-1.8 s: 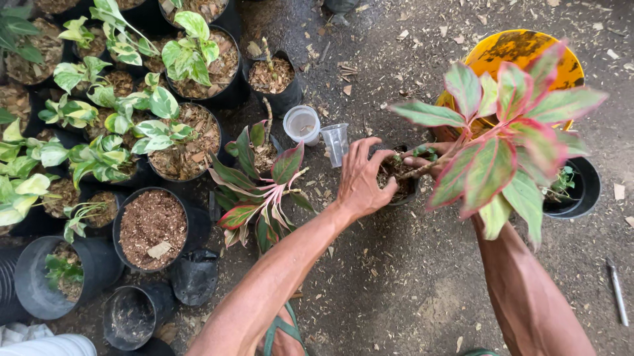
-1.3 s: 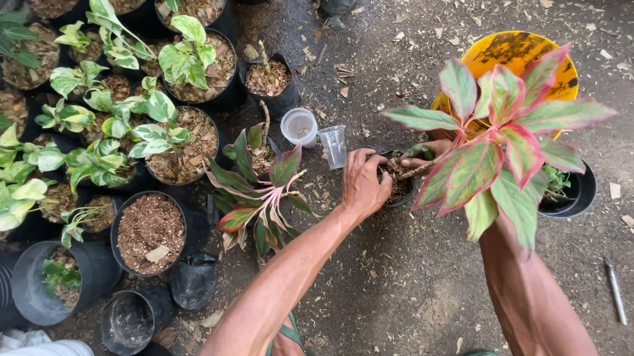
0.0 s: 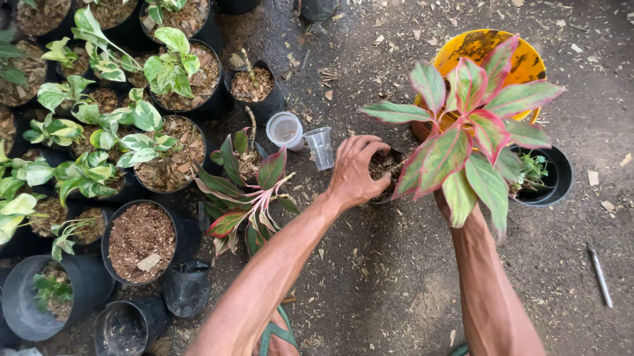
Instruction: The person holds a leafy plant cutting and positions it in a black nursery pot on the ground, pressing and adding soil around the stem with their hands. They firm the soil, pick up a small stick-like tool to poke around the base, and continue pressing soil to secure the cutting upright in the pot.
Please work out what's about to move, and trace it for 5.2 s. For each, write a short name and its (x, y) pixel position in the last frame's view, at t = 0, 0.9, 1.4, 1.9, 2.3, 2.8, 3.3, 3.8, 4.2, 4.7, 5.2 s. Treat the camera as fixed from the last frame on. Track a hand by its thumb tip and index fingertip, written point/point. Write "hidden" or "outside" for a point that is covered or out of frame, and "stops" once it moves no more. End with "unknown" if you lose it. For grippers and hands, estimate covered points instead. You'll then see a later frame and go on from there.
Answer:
red-edged leafy aglaonema plant: (466, 124) (439, 113) (433, 105) (402, 110) (394, 108) (375, 107) (386, 109) (397, 115) (393, 110) (404, 113) (398, 112)
small black polybag pot with soil: (382, 176) (390, 192) stops
left hand: (389, 177)/(386, 150) (407, 164)/(409, 145) (404, 158)/(400, 148) (395, 154)/(388, 147) (392, 144)/(388, 141) (381, 137)/(380, 141) (386, 139)/(385, 142) (394, 149)/(390, 140) (389, 144)/(388, 139) (396, 151)/(394, 145) (390, 152)/(388, 150)
right hand: (432, 154)/(430, 144) (553, 167)/(555, 171) (387, 197)/(396, 202) (409, 167)/(412, 161) (391, 145)/(394, 139) (386, 146)/(396, 137) (398, 150)/(400, 147) (400, 151)/(399, 149) (410, 146)/(402, 144) (399, 158)/(399, 150) (405, 149)/(400, 149)

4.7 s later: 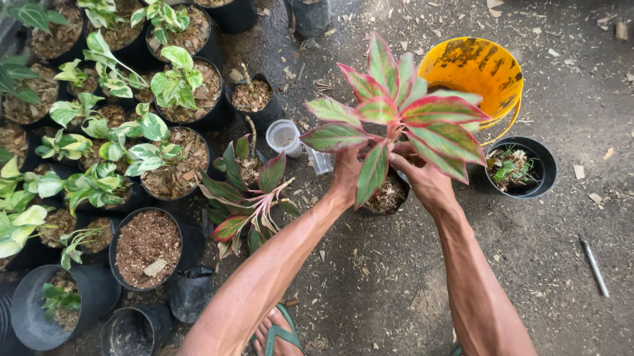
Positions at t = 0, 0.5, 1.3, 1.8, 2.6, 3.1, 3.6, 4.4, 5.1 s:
red-edged leafy aglaonema plant: (395, 117) (389, 116) (370, 113) (369, 109) (384, 101) (374, 97) (383, 101) (386, 113) (391, 114)
slim silver craft knife: (595, 268) (595, 268) (595, 268) (585, 256) (451, 237) (398, 201) (386, 196) stops
green leaf with pink stalk: (332, 111) (324, 115) (317, 112) (318, 112) (323, 106) (321, 105) (326, 102) (324, 106) (328, 102)
left hand: (390, 153)/(387, 147) (384, 154)/(382, 153) (379, 156)/(371, 148) (377, 163)/(371, 160) (376, 138)/(377, 136) (379, 139)/(376, 135) (373, 135)/(379, 142) (381, 156)/(377, 149) (377, 149)/(375, 138)
right hand: (393, 159)/(393, 152) (398, 151)/(394, 151) (559, 172)/(564, 186) (578, 269)/(599, 269) (451, 240)/(453, 222) (399, 189)/(394, 179) (389, 178)/(383, 174) (388, 182)/(385, 176) (391, 183)/(388, 176)

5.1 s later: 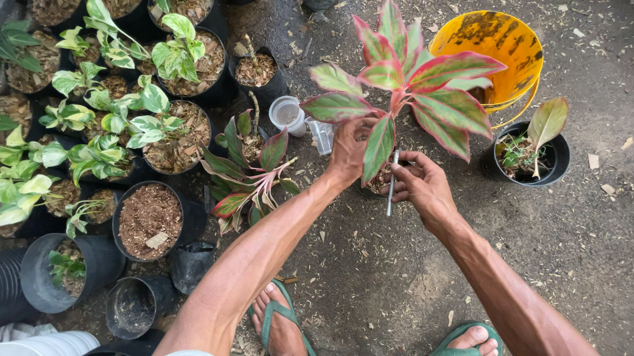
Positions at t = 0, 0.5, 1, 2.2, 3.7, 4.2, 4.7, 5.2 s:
red-edged leafy aglaonema plant: (400, 94) (394, 90) (394, 95) (369, 94) (375, 92) (391, 93) stops
slim silver craft knife: (392, 182) (392, 182) (400, 179) hidden (406, 190) (385, 188) (382, 182) (379, 179)
green leaf with pink stalk: (335, 80) (331, 86) (327, 91) (338, 139) (546, 132) stops
left hand: (383, 131)/(381, 119) (373, 113)/(368, 109) (378, 119)/(374, 117) (381, 155)/(385, 157) (380, 127)/(379, 121) (384, 135)/(385, 129) (380, 127)/(386, 122) (381, 127)/(384, 127)
right hand: (396, 167)/(393, 159) (396, 167)/(393, 160) (400, 162)/(397, 159) (396, 142)/(396, 136) (401, 171)/(399, 165) (392, 162)/(389, 159) (384, 159)/(386, 156) (382, 156)/(382, 155)

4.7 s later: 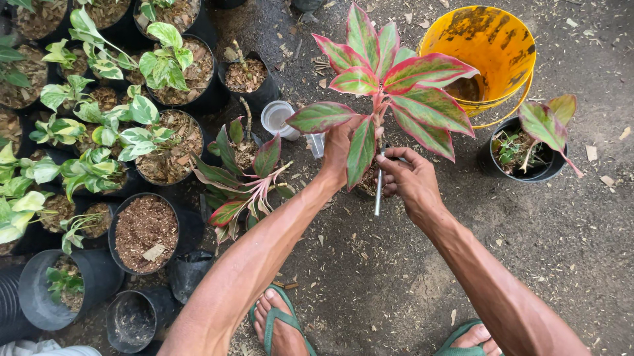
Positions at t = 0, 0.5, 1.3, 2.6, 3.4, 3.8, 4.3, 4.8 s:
red-edged leafy aglaonema plant: (380, 95) (379, 94) (380, 96) (374, 96) (368, 94) stops
slim silver craft knife: (378, 183) (376, 180) (374, 179) (371, 177) stops
left hand: (374, 127)/(380, 121) (376, 127)/(378, 126) (377, 134)/(378, 127) (374, 134)/(375, 128) (371, 135)/(370, 129) stops
right hand: (380, 159)/(382, 156) (378, 156)/(378, 155) (377, 156)/(377, 155) (373, 153)/(375, 152) stops

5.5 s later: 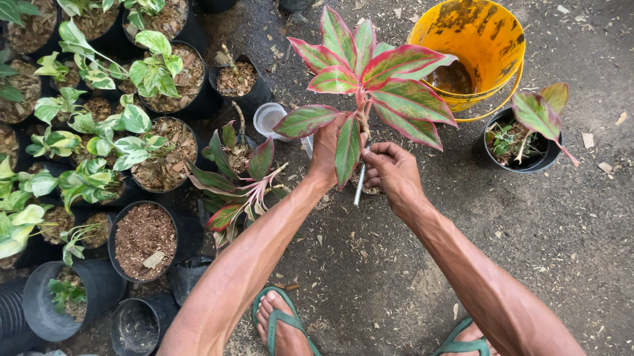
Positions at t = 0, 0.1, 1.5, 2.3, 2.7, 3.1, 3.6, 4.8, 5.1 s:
red-edged leafy aglaonema plant: (362, 90) (361, 91) (352, 99) (350, 99) (349, 97) (344, 98) (347, 97) (364, 91) (366, 87)
right hand: (365, 152)/(367, 152) (365, 153)/(367, 152) (365, 150)/(365, 152) (365, 149)/(366, 152) (366, 148)/(366, 150) (366, 147)/(366, 151) (366, 147)/(365, 151) (382, 143)/(390, 126) (386, 135)/(389, 126)

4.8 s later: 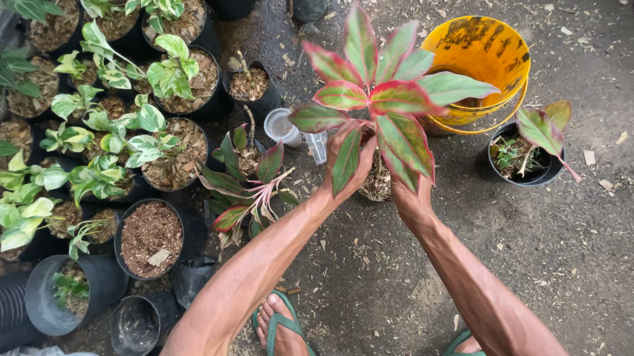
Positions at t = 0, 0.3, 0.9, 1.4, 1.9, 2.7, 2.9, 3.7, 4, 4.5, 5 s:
red-edged leafy aglaonema plant: (372, 101) (374, 97) (400, 107) (396, 103) (393, 93) (478, 52) (477, 50) (498, 75) (465, 83) (450, 95) (414, 112)
left hand: (379, 136)/(377, 130) (386, 138)/(383, 130) (390, 138)/(388, 130) (392, 146)/(389, 131) (390, 140)/(394, 128) (445, 102)/(459, 125) (443, 81)/(468, 103) (409, 148)/(403, 161) (438, 133)/(413, 98) (379, 97)/(372, 83) (400, 102)/(394, 97)
right hand: (388, 152)/(396, 136) (391, 145)/(395, 136) (514, 126)/(506, 137) (399, 157)/(403, 133) (412, 127)/(428, 127) (475, 88)/(504, 81) (483, 80)/(512, 72) (504, 98)/(532, 88) (475, 116)/(500, 109) (464, 128)/(488, 122) (441, 149)/(465, 140)

